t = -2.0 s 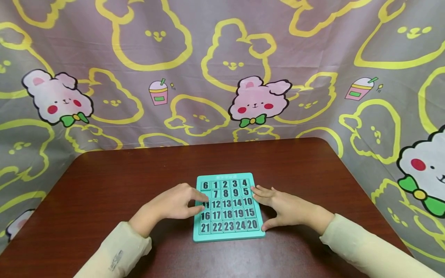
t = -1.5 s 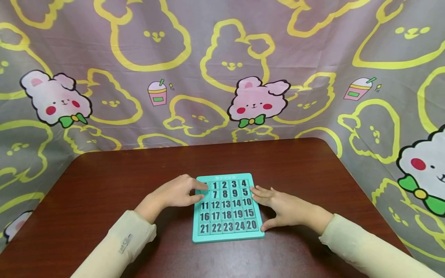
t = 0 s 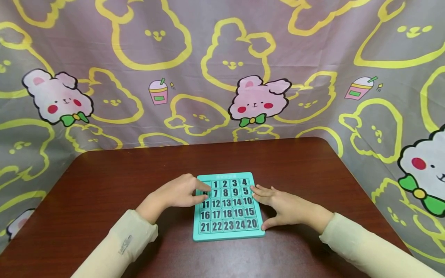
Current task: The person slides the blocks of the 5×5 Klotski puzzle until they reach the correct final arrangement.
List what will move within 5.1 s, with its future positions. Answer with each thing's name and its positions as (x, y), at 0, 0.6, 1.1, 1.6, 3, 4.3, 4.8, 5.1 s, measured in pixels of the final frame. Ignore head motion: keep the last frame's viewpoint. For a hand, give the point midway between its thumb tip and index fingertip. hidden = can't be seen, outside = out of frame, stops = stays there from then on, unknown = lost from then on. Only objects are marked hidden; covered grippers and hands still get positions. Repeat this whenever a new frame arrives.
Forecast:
number 1 tile: (216, 185) (215, 184) (209, 184) (206, 184) hidden hidden hidden hidden
left hand: (210, 196) (219, 193) (211, 193) (208, 193) (222, 192) (235, 191) (235, 193) (229, 192)

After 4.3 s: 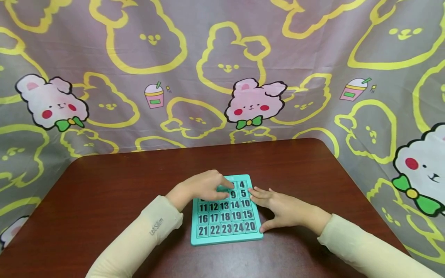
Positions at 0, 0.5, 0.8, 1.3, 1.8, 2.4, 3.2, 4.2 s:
number 3 tile: (232, 185) (231, 185) (224, 185) (223, 186) hidden hidden hidden hidden
number 4 tile: (242, 185) (242, 185) (242, 185) (242, 185) (242, 184) (237, 184) (232, 185) (232, 185)
left hand: (232, 194) (232, 195) (226, 195) (226, 194) (240, 194) (240, 195) (233, 196) (243, 204)

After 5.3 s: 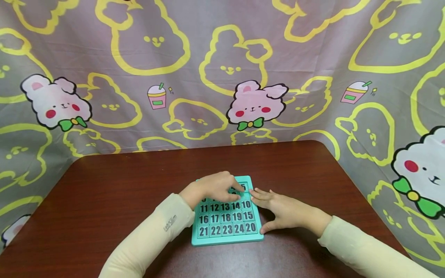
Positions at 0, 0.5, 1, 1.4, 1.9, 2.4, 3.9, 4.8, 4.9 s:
number 10 tile: (246, 205) (246, 205) (246, 205) (246, 205) (246, 204) (245, 196) stops
number 15 tile: (248, 216) (248, 216) (248, 216) (248, 216) (248, 216) (248, 216) (248, 216) (246, 206) (246, 206)
left hand: (243, 196) (242, 194) (242, 202) (245, 213) (247, 216) (245, 207) (249, 228) (246, 217) (246, 216)

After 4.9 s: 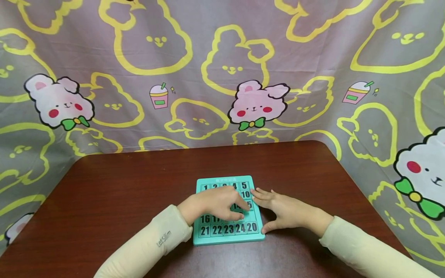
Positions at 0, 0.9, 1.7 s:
left hand: (247, 216) (252, 235) (251, 230)

